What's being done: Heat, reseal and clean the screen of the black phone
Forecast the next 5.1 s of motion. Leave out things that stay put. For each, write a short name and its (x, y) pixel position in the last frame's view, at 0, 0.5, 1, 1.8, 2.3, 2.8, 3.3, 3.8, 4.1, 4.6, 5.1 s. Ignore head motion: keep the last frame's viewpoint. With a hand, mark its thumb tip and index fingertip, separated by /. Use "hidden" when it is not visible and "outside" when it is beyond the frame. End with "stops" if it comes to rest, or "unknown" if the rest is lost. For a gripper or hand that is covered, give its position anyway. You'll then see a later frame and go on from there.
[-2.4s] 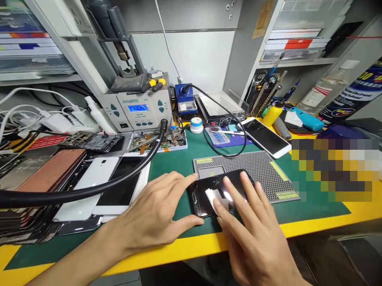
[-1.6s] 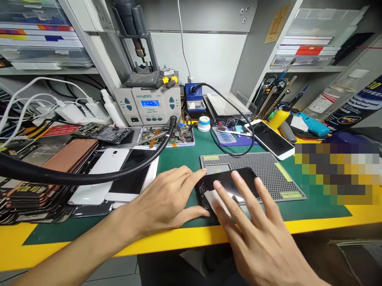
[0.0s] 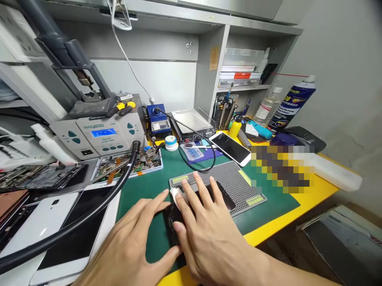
black phone: (200, 211) (200, 210) (200, 211) (201, 211) (200, 211) (200, 210) (197, 212) (197, 212) (196, 211) (194, 212) (192, 213)
small white cleaning cloth: (175, 195) (212, 179) (222, 186) (232, 200) (228, 197) (216, 187) (197, 190) (178, 209) (196, 207) (216, 190) (175, 203)
left hand: (170, 235)/(170, 192) (170, 235)/(168, 194) (171, 235)/(167, 193) (172, 236)/(167, 195) (172, 235)/(167, 195) (173, 236)/(169, 196) (174, 239)/(170, 196) (174, 240)/(169, 196) (173, 240)/(168, 197) (175, 240)/(168, 194) (176, 242)/(167, 194)
right hand: (177, 224)/(175, 193) (217, 199)/(212, 178) (229, 218)/(220, 189) (244, 223)/(231, 197) (248, 229)/(228, 201) (238, 217)/(216, 192) (214, 223)/(194, 198) (193, 259)/(174, 224) (215, 257)/(196, 218) (235, 228)/(215, 197) (195, 240)/(174, 211)

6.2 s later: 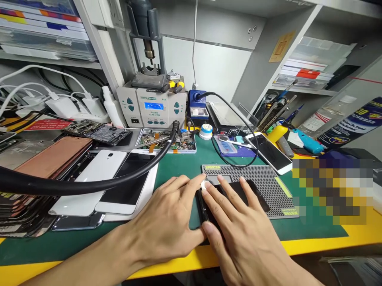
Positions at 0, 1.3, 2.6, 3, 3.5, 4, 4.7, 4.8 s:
black phone: (232, 201) (229, 204) (239, 200) (273, 210) (254, 207) (260, 203) (248, 186) (247, 184)
small white cleaning cloth: (205, 186) (227, 196) outside outside hidden hidden hidden hidden
left hand: (201, 219)/(206, 176) (206, 218)/(206, 177) (226, 214)/(218, 169) (270, 236)/(262, 179) (264, 238)/(251, 226) (226, 255)/(227, 225) (206, 171)/(215, 157) (207, 172)/(218, 157)
right hand: (210, 223)/(202, 191) (242, 244)/(235, 203) outside (309, 225)/(307, 257) (288, 256)/(296, 258) (312, 233)/(304, 214) (277, 175)/(280, 176) (275, 172)/(280, 172)

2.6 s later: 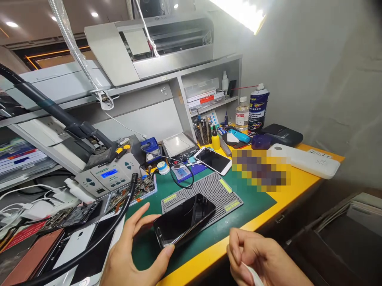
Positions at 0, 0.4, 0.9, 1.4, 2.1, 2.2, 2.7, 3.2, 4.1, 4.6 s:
black phone: (185, 218) (187, 218) (174, 222) (185, 215) (187, 203) (188, 202) (189, 207) (189, 211) stops
small white cleaning cloth: (254, 276) (235, 277) hidden hidden hidden hidden hidden hidden (216, 182) (216, 182)
left hand: (163, 239)/(148, 205) (180, 241)/(150, 206) (183, 244)/(139, 245) (155, 275)/(146, 250) (149, 209)/(159, 192) (154, 208)/(163, 190) (150, 204)/(159, 196) (152, 207)/(159, 198) (152, 204)/(160, 200) (152, 208)/(159, 198)
right hand: (237, 256)/(239, 260) (194, 220)/(204, 245) (173, 252)/(194, 250) (204, 224)/(211, 209) (197, 186)/(206, 183) (196, 183)/(207, 179) (197, 189)/(208, 187) (192, 188)/(202, 189) (198, 170)/(206, 174) (191, 152)/(192, 145)

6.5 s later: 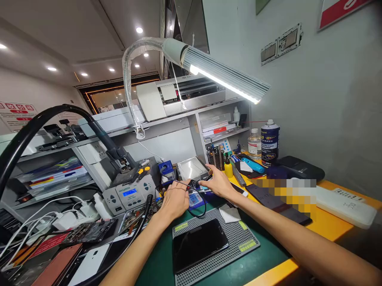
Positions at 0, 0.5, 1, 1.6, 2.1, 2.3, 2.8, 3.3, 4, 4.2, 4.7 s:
small white cleaning cloth: (229, 214) (229, 214) (229, 214) (229, 214) (229, 214) (229, 214) (228, 214) (204, 207) (183, 217) (181, 215) (179, 219)
clear screen protector sheet: (196, 181) (198, 179) (198, 179) (183, 248) (184, 266) (180, 274) (153, 216) (153, 219) (146, 228) (149, 223) (146, 220)
left hand: (193, 192)/(191, 182) (194, 188)/(192, 180) (194, 186)/(192, 177) (158, 216)/(178, 235) (175, 240)/(198, 265) (168, 238)/(194, 259) (145, 209)/(170, 201) (139, 213)/(167, 204) (139, 216)/(164, 205) (139, 217)/(163, 205) (134, 216)/(163, 203)
right hand: (203, 174)/(205, 168) (207, 167)/(209, 164) (209, 164)/(215, 157) (216, 234)/(186, 191) (216, 254)/(181, 208) (215, 235)/(186, 191) (240, 224)/(233, 222) (204, 201)/(207, 206) (182, 207)/(177, 213) (179, 206)/(178, 214) (174, 213)/(176, 218)

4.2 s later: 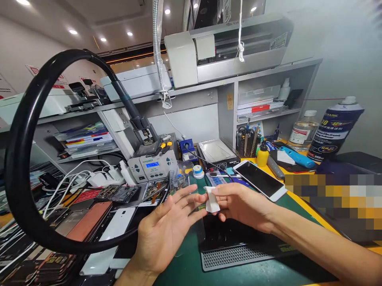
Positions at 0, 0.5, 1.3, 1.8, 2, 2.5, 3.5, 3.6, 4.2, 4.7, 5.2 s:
small white cleaning cloth: (212, 199) (209, 203) (217, 199) (216, 195) (213, 199) (209, 204) (214, 247) (214, 231) (213, 232) (211, 225) (216, 214)
clear screen protector sheet: (181, 203) (178, 199) (185, 205) (191, 207) (192, 207) (189, 208) (183, 200) (185, 200) (190, 207) (191, 211) (193, 221)
left hand: (171, 195)/(195, 186) (165, 192)/(195, 184) (170, 192)/(195, 188) (177, 196)/(199, 190) (180, 198)/(202, 191) (174, 192)/(193, 184) (168, 188)/(189, 182) (170, 188)/(191, 183) (177, 194)/(197, 188) (178, 198)/(200, 192) (186, 202)/(209, 195)
right hand: (213, 190)/(211, 198) (207, 197)/(207, 202) (213, 192)/(211, 194) (213, 192)/(209, 195) (210, 193)/(206, 197) (206, 200)/(208, 205) (212, 252)/(222, 245) (212, 235)/(219, 230) (207, 228)/(227, 254) (205, 225)/(221, 227) (212, 213)/(226, 217)

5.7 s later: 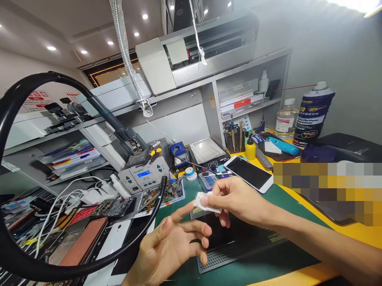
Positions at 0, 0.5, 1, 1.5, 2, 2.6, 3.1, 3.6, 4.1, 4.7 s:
small white cleaning cloth: (205, 203) (208, 187) (214, 177) (198, 209) (206, 188) (211, 184) (212, 197) (212, 200) (213, 200) (206, 207)
clear screen protector sheet: (179, 230) (186, 227) (188, 220) (183, 221) (185, 226) (185, 224) (179, 234) (182, 235) (186, 239) (171, 235)
left hand: (172, 218)/(196, 205) (175, 214)/(201, 204) (175, 206)/(200, 201) (176, 205)/(199, 198) (179, 208)/(202, 201) (177, 207)/(202, 201) (178, 211)/(205, 210) (184, 219)/(213, 222) (180, 206)/(212, 221) (195, 242)/(182, 193)
right hand: (201, 201)/(216, 207) (204, 184)/(217, 193) (211, 174)/(221, 184) (195, 212)/(210, 211) (201, 186)/(216, 192) (208, 182)/(222, 186) (207, 199)/(208, 199) (207, 200)/(206, 201) (207, 201)/(210, 204) (199, 202)/(208, 214)

